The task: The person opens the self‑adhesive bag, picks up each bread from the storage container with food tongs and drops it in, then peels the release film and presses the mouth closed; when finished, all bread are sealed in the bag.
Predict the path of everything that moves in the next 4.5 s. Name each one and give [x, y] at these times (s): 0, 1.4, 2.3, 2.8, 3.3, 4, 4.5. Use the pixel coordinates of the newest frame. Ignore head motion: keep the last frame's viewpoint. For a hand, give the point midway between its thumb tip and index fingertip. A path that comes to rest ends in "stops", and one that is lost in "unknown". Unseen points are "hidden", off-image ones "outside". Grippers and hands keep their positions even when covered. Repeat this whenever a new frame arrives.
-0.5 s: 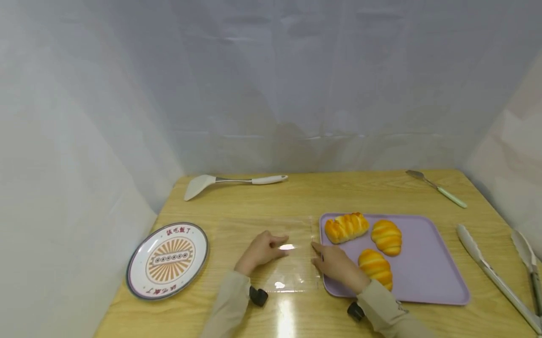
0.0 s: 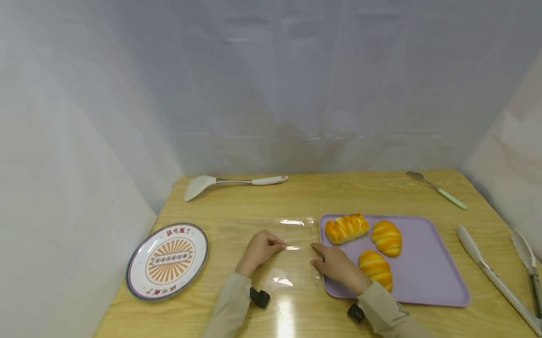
white-tipped metal food tongs: [512, 282] [512, 282] [512, 282] hidden hidden [444, 262] [440, 260]
left hand: [279, 245] [267, 226] stops
right hand: [304, 250] [304, 249] [451, 241] unknown

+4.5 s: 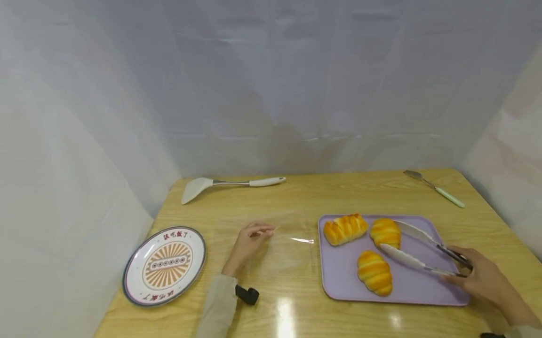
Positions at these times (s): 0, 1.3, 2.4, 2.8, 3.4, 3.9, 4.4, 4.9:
white-tipped metal food tongs: [439, 260] [320, 245] [323, 239] [316, 240] [298, 241] [294, 245] [279, 251] [277, 249]
striped croissant-shaped bread: [385, 235] [280, 240] [273, 247] [271, 246] [260, 241] [256, 247] [230, 248] [228, 244]
right hand: [430, 259] [318, 244] [316, 233] [313, 236] [295, 240] [291, 244] [278, 247] [280, 249]

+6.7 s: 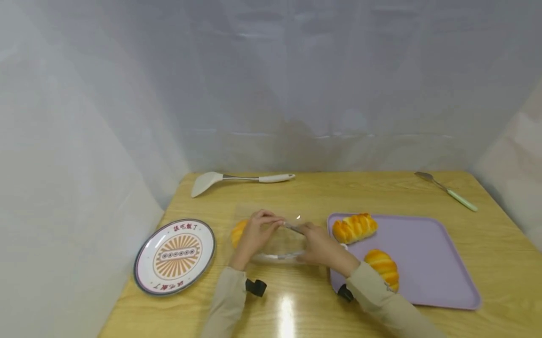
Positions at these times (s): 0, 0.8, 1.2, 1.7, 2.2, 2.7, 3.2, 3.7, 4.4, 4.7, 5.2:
white-tipped metal food tongs: [293, 243] [379, 257] [427, 282] [444, 289] [455, 275] [444, 269] [412, 258] [368, 241] [337, 239] [324, 239] [314, 241]
striped croissant-shaped bread: [382, 268] [382, 268] [382, 268] [387, 260] [397, 248] [395, 247] [367, 235] [321, 231] [293, 234] [283, 235] [275, 239]
right hand: [288, 240] [379, 258] [429, 283] [445, 291] [455, 277] [449, 270] [417, 261] [366, 239] [336, 237] [323, 239] [315, 242]

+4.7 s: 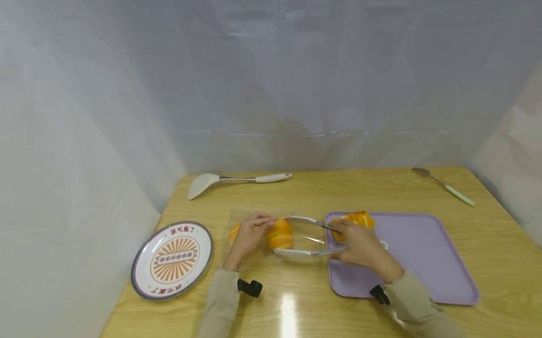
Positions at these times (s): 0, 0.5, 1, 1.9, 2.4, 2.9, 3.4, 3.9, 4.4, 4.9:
white-tipped metal food tongs: [322, 238] [312, 240] [323, 237] [313, 239] [372, 245] [383, 251] [389, 251] [387, 250] [359, 251] [336, 243]
striped croissant-shaped bread: [280, 236] [273, 239] [273, 241] [264, 240] stops
oblong ridged bread roll: [354, 223] [354, 223] [354, 223] [354, 223] [354, 223] [354, 223] [360, 226] [356, 226] [319, 239] [295, 240]
right hand: [320, 238] [313, 241] [320, 234] [316, 238] [369, 247] [384, 256] [389, 258] [386, 256] [361, 254] [336, 242]

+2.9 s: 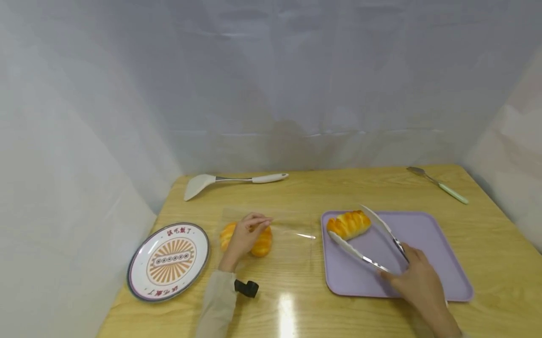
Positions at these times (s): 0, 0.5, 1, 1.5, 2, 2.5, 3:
white-tipped metal food tongs: [379, 250] [385, 250] [383, 248] [355, 250] [333, 242] [324, 242] [325, 239]
oblong ridged bread roll: [349, 225] [356, 224] [352, 224] [315, 236] [292, 239] [287, 239] [283, 238]
right hand: [380, 255] [385, 256] [382, 254] [357, 252] [332, 241] [326, 240] [328, 238]

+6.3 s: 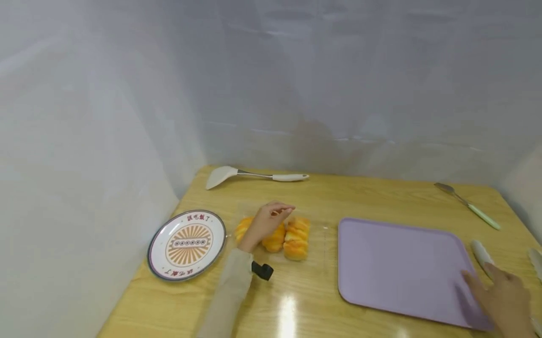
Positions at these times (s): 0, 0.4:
left hand: [287, 208] [299, 203]

